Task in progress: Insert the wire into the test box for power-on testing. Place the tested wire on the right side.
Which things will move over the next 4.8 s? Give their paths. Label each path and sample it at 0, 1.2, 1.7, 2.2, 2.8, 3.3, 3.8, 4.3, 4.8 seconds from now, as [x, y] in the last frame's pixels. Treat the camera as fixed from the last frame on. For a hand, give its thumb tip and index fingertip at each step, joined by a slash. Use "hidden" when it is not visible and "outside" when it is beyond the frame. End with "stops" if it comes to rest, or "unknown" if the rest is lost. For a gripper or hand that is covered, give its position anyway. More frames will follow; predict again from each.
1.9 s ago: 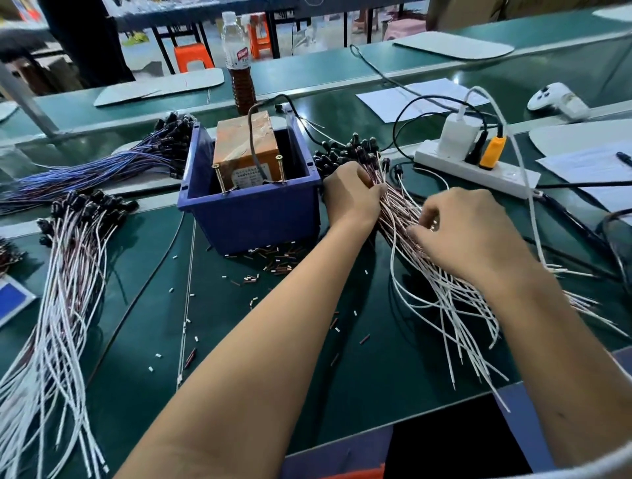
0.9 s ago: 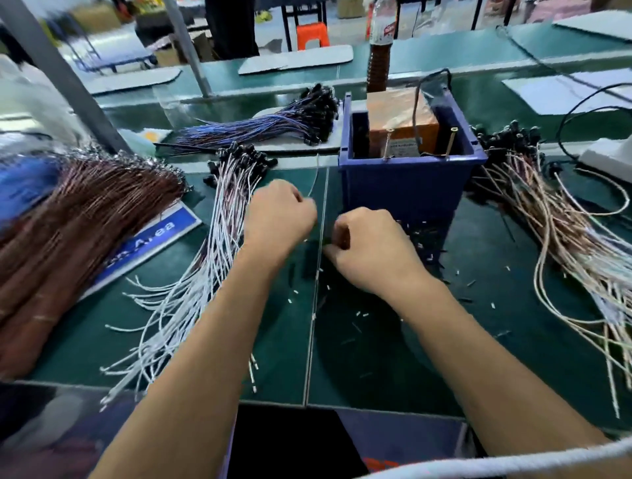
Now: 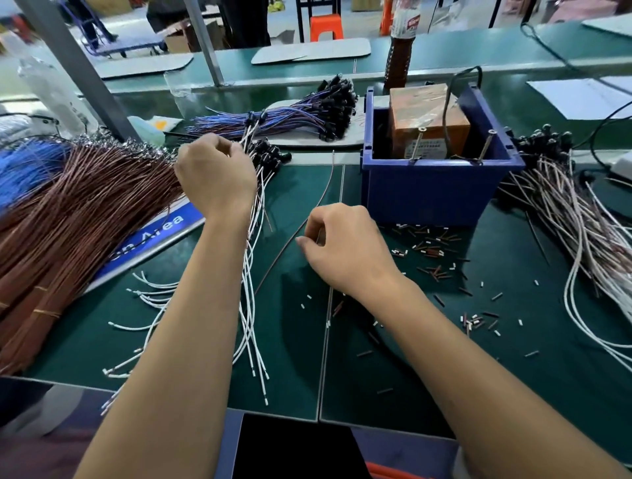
white and brown wire with black lamp socket: [247, 198] [303, 183] hidden hidden [423, 240] [424, 236] [428, 241] [409, 234] [422, 288]
left hand: [226, 140]/[230, 144] [296, 182]/[297, 180] unknown
right hand: [299, 236]/[309, 242] [322, 141]/[299, 154] unknown

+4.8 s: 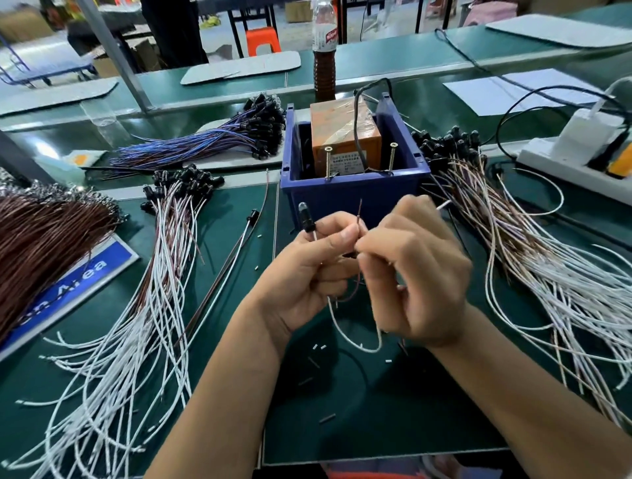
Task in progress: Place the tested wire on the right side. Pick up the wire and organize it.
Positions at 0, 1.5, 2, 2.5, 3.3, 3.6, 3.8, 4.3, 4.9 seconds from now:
white and brown wire with black lamp socket: [341, 311] [335, 306] [332, 303] [346, 290] [339, 294] [337, 296] [340, 297] [341, 298] [351, 290]
left hand: [360, 230]/[361, 236] [346, 234]/[354, 242] [352, 239]/[354, 242] [339, 215]/[347, 226] [320, 192]/[314, 189] [298, 193]/[304, 181] [311, 189]/[308, 184] [313, 187]/[316, 182] [326, 186]/[329, 181]
right hand: [365, 238]/[360, 243] [364, 215]/[358, 222] [367, 217]/[362, 220] [336, 242]/[344, 258] [403, 200]/[405, 175] [404, 204]/[403, 173] [403, 205]/[403, 167] [402, 208]/[399, 166] [429, 197]/[444, 149]

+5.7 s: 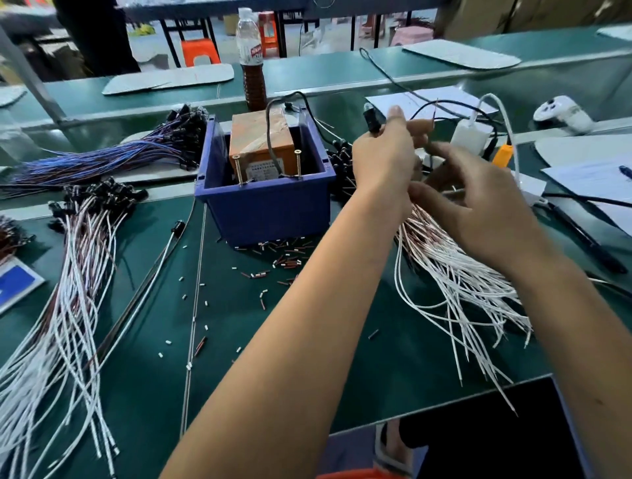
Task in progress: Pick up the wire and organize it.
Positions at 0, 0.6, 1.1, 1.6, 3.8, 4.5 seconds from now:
white and brown wire with black lamp socket: [407, 173] [405, 180] [440, 161] [422, 217] hidden hidden
white and brown wire with black lamp socket: [130, 308] [130, 308] [130, 308] [130, 308] [179, 181] [262, 247]
left hand: [394, 116]/[430, 137] [372, 118]/[409, 141] [357, 93]/[389, 109] [383, 174]/[383, 168] [73, 96]/[99, 131] [269, 240]/[268, 237]
right hand: [403, 187]/[421, 144] [403, 180]/[411, 191] [495, 151]/[501, 190] [438, 226]/[441, 221] [216, 178]/[209, 201] [272, 228]/[271, 228]

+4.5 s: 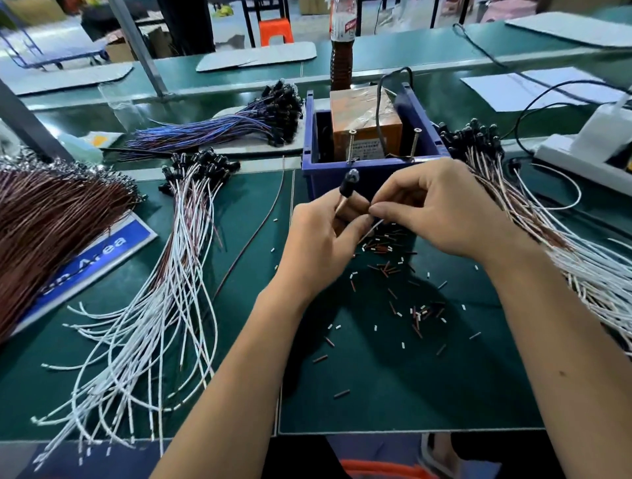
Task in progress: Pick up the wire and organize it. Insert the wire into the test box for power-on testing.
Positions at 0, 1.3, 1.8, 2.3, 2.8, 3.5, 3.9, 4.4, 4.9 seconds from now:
white and brown wire with black lamp socket: [363, 229] [354, 229] [351, 237] [352, 245] [352, 247] [355, 240] [352, 252] [357, 247] [362, 247]
left hand: [367, 222]/[368, 219] [359, 214]/[361, 215] [364, 212]/[370, 202] [364, 216]/[367, 221] [366, 224]/[372, 228] [361, 198]/[372, 196] [341, 185]/[350, 183] [330, 164]/[335, 170] [339, 175]/[342, 167]
right hand: [373, 210]/[374, 210] [392, 212]/[371, 219] [365, 209]/[357, 234] [376, 230]/[364, 226] [398, 199]/[397, 204] [358, 217]/[349, 218] [394, 185]/[386, 189] [427, 180]/[425, 158] [425, 181]/[425, 152]

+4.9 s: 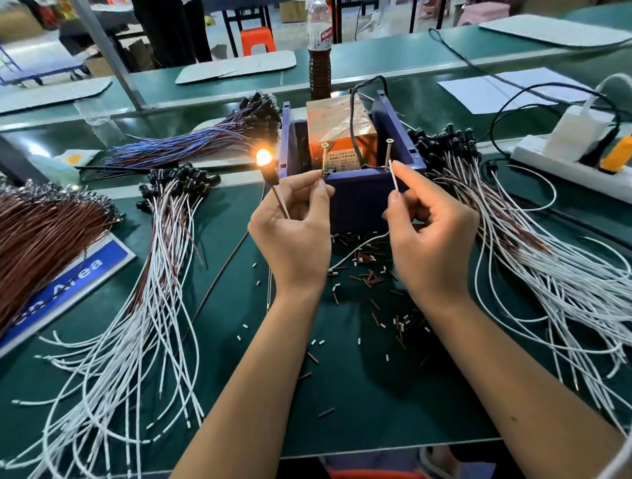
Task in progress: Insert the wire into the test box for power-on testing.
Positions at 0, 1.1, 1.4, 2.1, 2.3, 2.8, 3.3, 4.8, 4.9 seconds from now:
white and brown wire with black lamp socket: [338, 262] [459, 204] [530, 139] [529, 174] [511, 219] [497, 213] hidden hidden hidden
white and brown wire with black lamp socket: hidden hidden hidden hidden hidden hidden hidden [322, 118] [341, 143]
left hand: [315, 188]/[318, 180] [477, 104]/[485, 99] [514, 72]/[551, 97] [454, 93]/[468, 117] [452, 140]/[440, 145] [475, 162]/[469, 160] [303, 235]/[312, 245] unknown
right hand: [400, 190]/[399, 161] [613, 107]/[616, 79] [553, 128]/[568, 71] [591, 195]/[594, 230] [538, 235]/[565, 257] [503, 214]/[529, 228] [318, 275]/[330, 280] [386, 67]/[361, 99] [396, 84]/[385, 114]

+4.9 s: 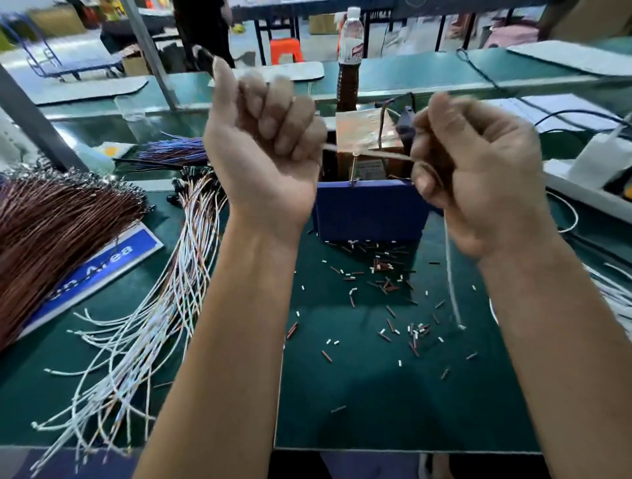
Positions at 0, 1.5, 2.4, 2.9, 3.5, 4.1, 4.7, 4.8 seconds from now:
white and brown wire with black lamp socket: [375, 154] [375, 249] [379, 236] [361, 274] [355, 297] [363, 292] [383, 309] [386, 301]
left hand: [240, 70]/[261, 120] [368, 239]/[366, 241] [360, 214]/[358, 214] [371, 214]/[375, 219] [388, 245]/[390, 254] [375, 227]/[379, 232] [387, 231]/[385, 235] [382, 225]/[379, 228]
right hand: [431, 103]/[419, 130] [397, 225]/[394, 229] [442, 238]/[424, 220] [359, 264]/[365, 284] [401, 217]/[394, 226] [384, 218]/[369, 229] [429, 195]/[420, 201] [466, 176]/[458, 183]

